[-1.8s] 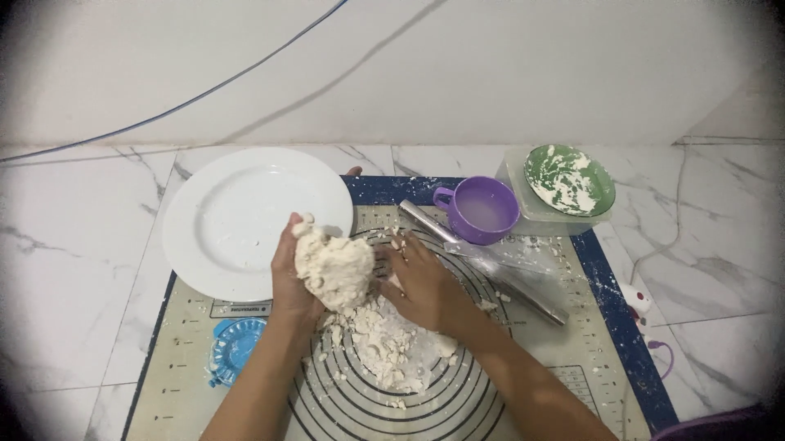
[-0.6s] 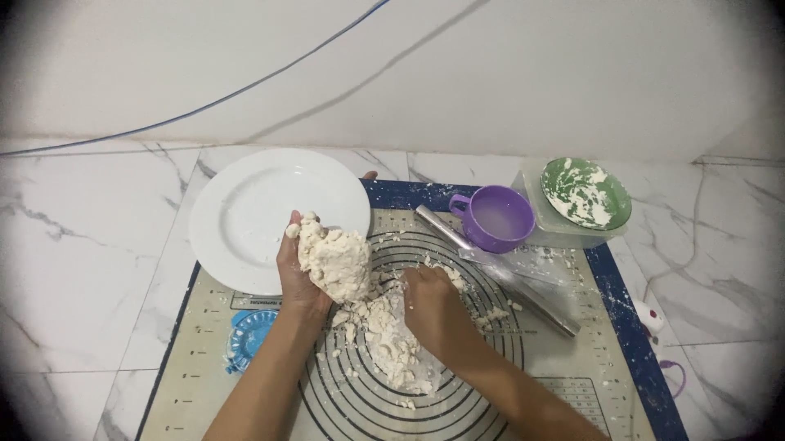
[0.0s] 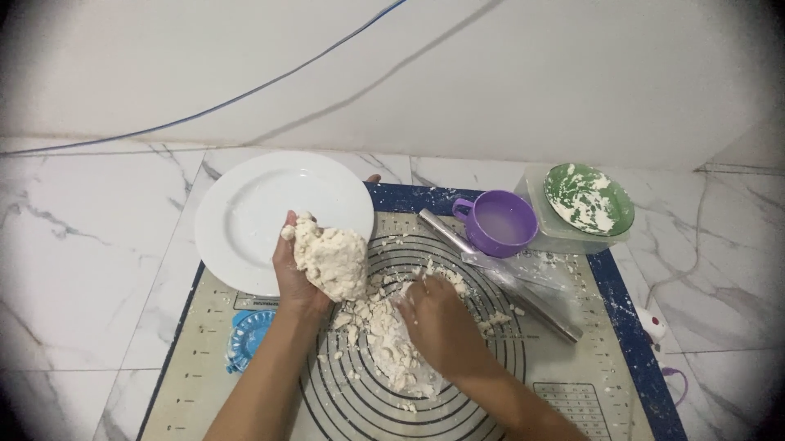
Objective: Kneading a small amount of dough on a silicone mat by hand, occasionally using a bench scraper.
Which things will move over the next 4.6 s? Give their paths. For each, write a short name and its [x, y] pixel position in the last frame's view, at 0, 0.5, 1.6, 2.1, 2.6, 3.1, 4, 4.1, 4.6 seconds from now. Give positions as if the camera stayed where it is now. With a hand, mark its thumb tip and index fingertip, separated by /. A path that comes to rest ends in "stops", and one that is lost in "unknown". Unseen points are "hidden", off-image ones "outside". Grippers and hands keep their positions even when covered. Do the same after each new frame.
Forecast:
large lump of white dough: [331, 260] [327, 254] [319, 248] [310, 240] [303, 237] [315, 241] [322, 252] [324, 251] [332, 254]
pile of loose dough crumbs: [392, 334] [400, 326] [420, 321] [434, 302] [409, 302] [409, 312] [410, 307] stops
left hand: [290, 217]/[315, 219] [278, 212]/[305, 218] [272, 213]/[295, 216] [272, 207]/[296, 210] [262, 197]/[288, 209] [269, 207]/[295, 220] [273, 206]/[295, 223] [274, 206]/[297, 220] [283, 209]/[307, 221]
right hand: [404, 301]/[406, 297] [400, 255]/[405, 230] [397, 333]/[390, 310] [333, 331]/[329, 296] [399, 287]/[385, 263] [417, 275]/[403, 267] [394, 357]/[385, 281] [394, 335]/[393, 270] [398, 311]/[397, 287]

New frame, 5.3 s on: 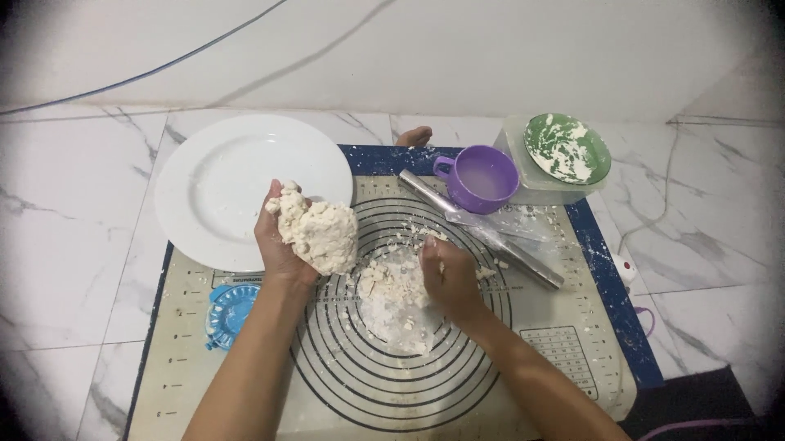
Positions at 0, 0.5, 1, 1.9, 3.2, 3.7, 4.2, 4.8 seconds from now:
pile of loose dough crumbs: [402, 282] [405, 287] [400, 284] [413, 277] [404, 281] [391, 293] [396, 299] [407, 296]
right hand: [432, 240]/[425, 272] [459, 229]/[439, 267] [411, 271]/[398, 256] [474, 279]/[501, 256] [395, 267]/[419, 228] [368, 343]/[369, 253] [368, 309]/[370, 299] [390, 283]/[399, 296]

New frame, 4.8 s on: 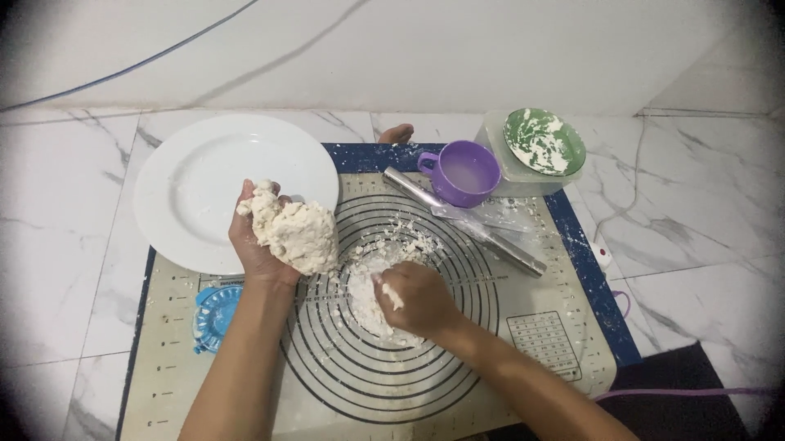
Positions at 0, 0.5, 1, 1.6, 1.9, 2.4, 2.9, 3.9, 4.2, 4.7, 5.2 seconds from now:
large lump of white dough: [298, 233] [296, 232] [294, 229] [307, 238] [308, 238] [306, 237] [307, 236] [312, 237] [314, 242] stops
left hand: [240, 186]/[269, 194] [237, 186]/[265, 192] [235, 186]/[265, 188] [253, 186]/[281, 190] [255, 186]/[283, 190] [251, 186]/[278, 190] [253, 185]/[280, 188] [259, 184]/[287, 188] [263, 184]/[292, 188] stops
right hand: [380, 279]/[389, 292] [410, 224]/[418, 259] [420, 231]/[403, 218] [455, 167]/[460, 174] [451, 175]/[456, 181] [426, 192]/[420, 220] [365, 298]/[363, 259] [417, 194]/[401, 235] [389, 240]/[395, 219] [390, 238]/[384, 224] [401, 233]/[390, 236]

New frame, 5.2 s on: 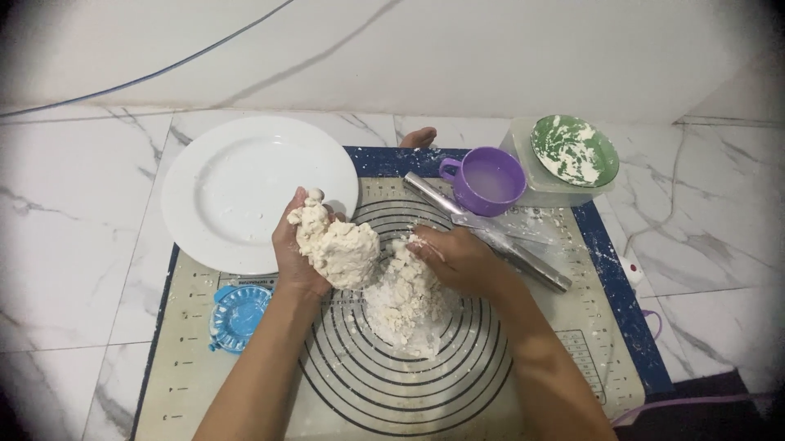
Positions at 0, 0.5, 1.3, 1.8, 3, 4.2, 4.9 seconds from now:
left hand: [294, 192]/[319, 197] [292, 192]/[318, 197] [291, 190]/[317, 195] [290, 191]/[316, 197] [274, 189]/[300, 192] [284, 189]/[309, 194] [276, 190]/[301, 195]
right hand: [424, 242]/[412, 244] [419, 249]/[405, 220] [412, 254]/[394, 244] [368, 335]/[371, 264] [391, 237]/[402, 267] [410, 254]/[420, 250] [378, 299]/[386, 265]

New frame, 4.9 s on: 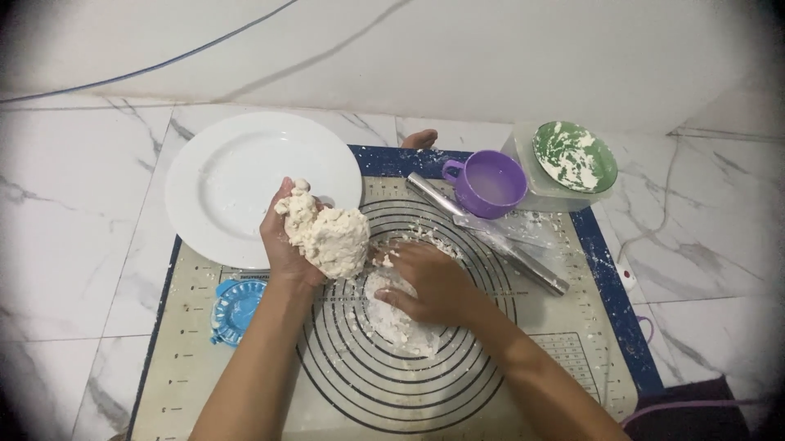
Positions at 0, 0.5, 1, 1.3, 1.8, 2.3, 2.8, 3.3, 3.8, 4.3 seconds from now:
large lump of white dough: [329, 238] [329, 238] [331, 238] [333, 240] [342, 242] [388, 264] [409, 256] [413, 258] [422, 256] [421, 258]
pile of loose dough crumbs: [402, 288] [404, 289] [410, 282] [409, 284] [410, 266] [430, 237] hidden hidden hidden hidden
left hand: [279, 182]/[304, 188] [280, 182]/[304, 192] [280, 182]/[304, 190] [285, 183]/[308, 193] [294, 182]/[316, 199] [378, 208]/[378, 221] [376, 213]/[398, 196] [375, 231]/[413, 190] [407, 240]/[413, 206] [434, 245]/[419, 202]
right hand: [378, 294]/[386, 261] [370, 298]/[371, 284] [404, 300]/[395, 260] [410, 302]/[405, 263] [400, 265]/[404, 260] [423, 245]/[423, 238] [410, 281]/[406, 248] [404, 264]/[408, 270] [413, 254]/[414, 274] [421, 252]/[415, 254]

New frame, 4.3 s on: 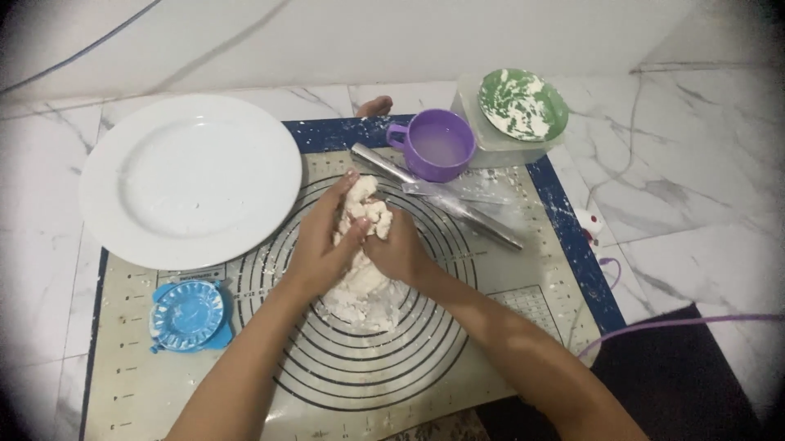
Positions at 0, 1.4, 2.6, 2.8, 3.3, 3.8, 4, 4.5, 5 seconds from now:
large lump of white dough: [364, 233] [367, 249] [371, 244] [372, 244] [365, 245] [366, 247] [369, 247] [366, 250] [370, 245]
left hand: [371, 217]/[355, 174] [377, 219]/[382, 199] [377, 217]/[347, 183] [369, 208]/[346, 184] [360, 220]/[343, 188] [377, 223]/[353, 202] [362, 209]/[362, 214] [337, 194]/[360, 228] [320, 190]/[354, 228]
right hand: [366, 227]/[361, 230] [376, 226]/[368, 226] [430, 284]/[431, 257] [429, 293]/[432, 266] [373, 319]/[384, 228] [355, 291]/[357, 207] [357, 287]/[360, 215] [354, 283]/[359, 221] [358, 272]/[360, 225]

